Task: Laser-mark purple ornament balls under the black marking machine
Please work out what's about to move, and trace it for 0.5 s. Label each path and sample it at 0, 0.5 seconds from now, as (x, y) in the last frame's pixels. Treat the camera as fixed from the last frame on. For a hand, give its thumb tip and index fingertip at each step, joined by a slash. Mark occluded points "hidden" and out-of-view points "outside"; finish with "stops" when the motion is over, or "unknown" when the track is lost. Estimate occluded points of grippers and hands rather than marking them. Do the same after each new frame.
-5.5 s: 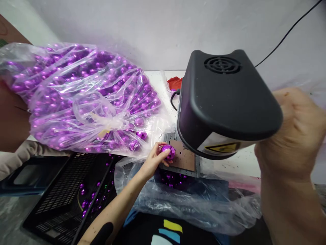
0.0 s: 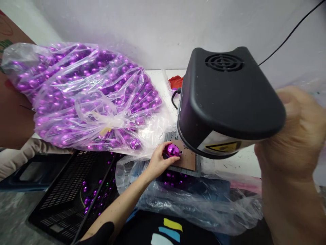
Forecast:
shiny purple ornament ball: (172, 151) (181, 151)
left hand: (179, 156)/(173, 145) (188, 156)/(185, 145)
right hand: (278, 92)/(251, 111) (285, 94)/(252, 112)

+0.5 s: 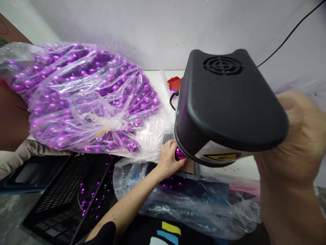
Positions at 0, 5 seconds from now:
left hand: (186, 158)/(184, 147) (142, 142)/(141, 135)

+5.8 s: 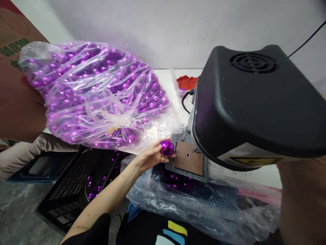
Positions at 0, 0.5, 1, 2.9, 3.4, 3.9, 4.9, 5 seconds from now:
shiny purple ornament ball: (167, 148) (179, 150) (184, 148) (189, 155) stops
machine lever with red handle: hidden hidden hidden outside outside outside (320, 116) (319, 116)
left hand: (164, 147)/(170, 140) (179, 146)/(182, 144) (190, 153)/(187, 142) (199, 161)/(197, 150) (198, 161)/(195, 148) (198, 160)/(194, 150) (197, 160)/(193, 147) (197, 160)/(193, 147)

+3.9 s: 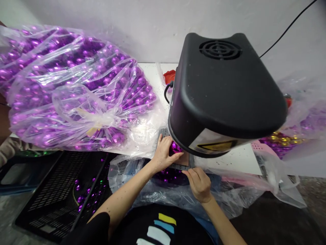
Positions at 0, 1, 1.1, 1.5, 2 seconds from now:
machine lever with red handle: (288, 102) (277, 103) (276, 103) (276, 119) (235, 175)

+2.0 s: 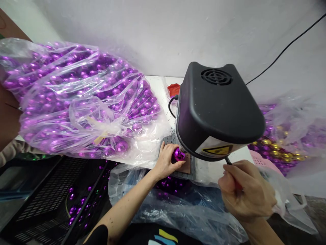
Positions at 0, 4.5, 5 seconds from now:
left hand: (184, 160)/(182, 149) (160, 135)/(158, 126) (161, 137)/(160, 131)

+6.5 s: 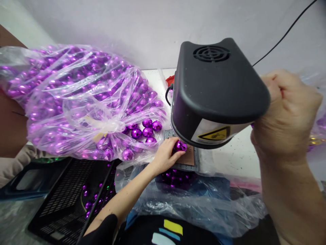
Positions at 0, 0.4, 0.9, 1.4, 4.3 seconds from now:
shiny purple ornament ball: (151, 142) (151, 142) (151, 142) (151, 142) (169, 146)
machine lever with red handle: (281, 92) (279, 116) (278, 143) (246, 176) hidden
left hand: (184, 151)/(182, 142) (187, 152)/(185, 141) (187, 153)/(184, 140) (187, 154)/(186, 142) (174, 150)/(171, 139)
right hand: (260, 77)/(244, 98) (249, 82)/(243, 98) (246, 128)/(244, 129) (225, 163)/(227, 161) (248, 87)/(245, 95)

